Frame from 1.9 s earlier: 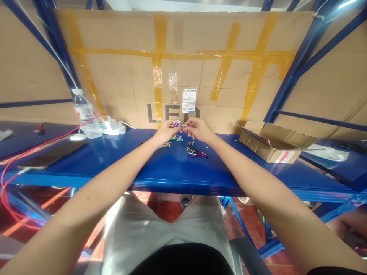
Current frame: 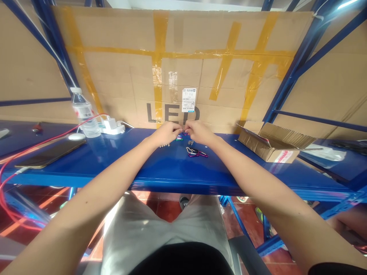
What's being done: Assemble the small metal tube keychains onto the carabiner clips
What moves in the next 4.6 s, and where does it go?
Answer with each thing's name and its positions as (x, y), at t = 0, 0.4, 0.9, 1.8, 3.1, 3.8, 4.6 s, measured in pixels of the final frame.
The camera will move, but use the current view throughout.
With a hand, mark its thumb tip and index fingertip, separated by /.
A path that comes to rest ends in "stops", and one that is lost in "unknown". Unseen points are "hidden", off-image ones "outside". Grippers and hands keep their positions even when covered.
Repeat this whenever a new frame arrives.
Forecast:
purple metal tube keychain light: (185, 132) (185, 133) (184, 129) (179, 130) (177, 132) stops
left hand: (181, 130)/(179, 137) (180, 132)/(176, 138) (180, 130)/(181, 134) (180, 133)/(181, 132) (164, 108)/(182, 120) (163, 108)/(184, 121) (165, 109)/(185, 123)
right hand: (188, 131)/(186, 133) (191, 134)/(186, 135) (190, 127)/(185, 127) (182, 135)/(182, 136) (178, 134)/(170, 131) (178, 135)/(171, 134) (178, 136)/(172, 136)

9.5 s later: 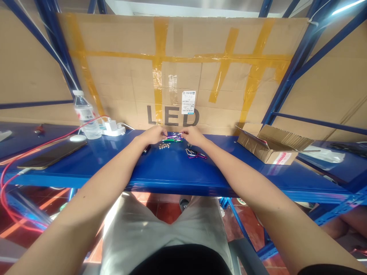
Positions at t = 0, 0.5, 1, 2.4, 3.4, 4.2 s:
purple metal tube keychain light: (178, 136) (174, 140) (172, 142) (172, 142) hidden hidden
purple metal tube keychain body: hidden hidden (145, 147) (179, 133) (179, 142) (179, 142)
left hand: (166, 138)/(167, 138) (165, 142)/(164, 143) (155, 142)/(151, 140) (181, 131)/(178, 128) (166, 148)/(168, 148) (167, 147)/(169, 149)
right hand: (182, 135)/(178, 136) (181, 139)/(180, 144) (186, 135)/(185, 138) (176, 136)/(185, 140) (178, 143)/(180, 145) (179, 144)/(181, 146)

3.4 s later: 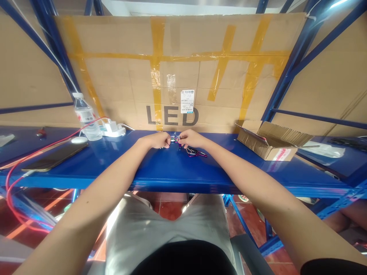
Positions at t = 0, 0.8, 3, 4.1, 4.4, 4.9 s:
left hand: (166, 148)/(168, 147) (167, 147)/(170, 148) (179, 137)/(179, 137) (178, 140)/(180, 136) (174, 146)/(176, 145) (177, 147)/(179, 149)

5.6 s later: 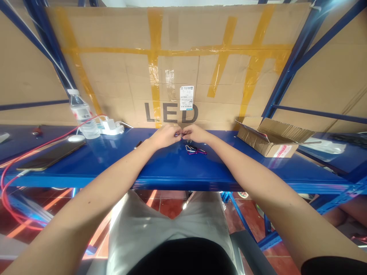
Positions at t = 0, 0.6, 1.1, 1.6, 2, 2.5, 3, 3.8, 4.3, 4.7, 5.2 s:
purple metal tube keychain body: (183, 135) (183, 135) (180, 136) (177, 140) (177, 140) (180, 142) (181, 141) stops
left hand: (180, 135)/(180, 136) (181, 133)/(183, 132) (170, 134)/(173, 135) (168, 142)/(168, 145) (168, 142)/(168, 143) (170, 141)/(170, 141) (174, 139)/(175, 141) (177, 145)/(178, 145) (181, 140)/(180, 142) (182, 140)/(181, 142) (171, 135)/(173, 137)
right hand: (180, 139)/(180, 138) (181, 139)/(178, 136) (182, 140)/(178, 137) (176, 146)/(175, 143) (177, 145)/(174, 143) (180, 146)/(175, 146) (182, 143)/(177, 143) stops

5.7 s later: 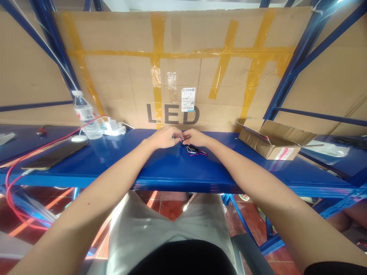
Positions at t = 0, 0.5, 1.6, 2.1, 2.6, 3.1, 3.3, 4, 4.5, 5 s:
purple metal tube keychain body: (182, 138) (180, 137) (179, 139) (180, 139) (181, 138) (181, 139) (182, 138) (181, 136) (182, 132) (176, 128)
left hand: (178, 139)/(183, 141) (174, 135)/(180, 134) (167, 144)/(169, 144) (169, 145)/(172, 143) (169, 144)/(168, 144) (176, 139)/(175, 138) (180, 137)/(181, 138) (178, 135)/(179, 134) (184, 138)/(180, 136) (179, 133)/(177, 129)
right hand: (182, 144)/(181, 142) (179, 143)/(178, 141) (181, 144)/(178, 144) (182, 144)/(180, 144) (182, 144)/(181, 143) (182, 144)/(181, 143) (181, 143)/(180, 142) (179, 141)/(180, 138) (182, 136)/(183, 136) (196, 138)/(192, 137)

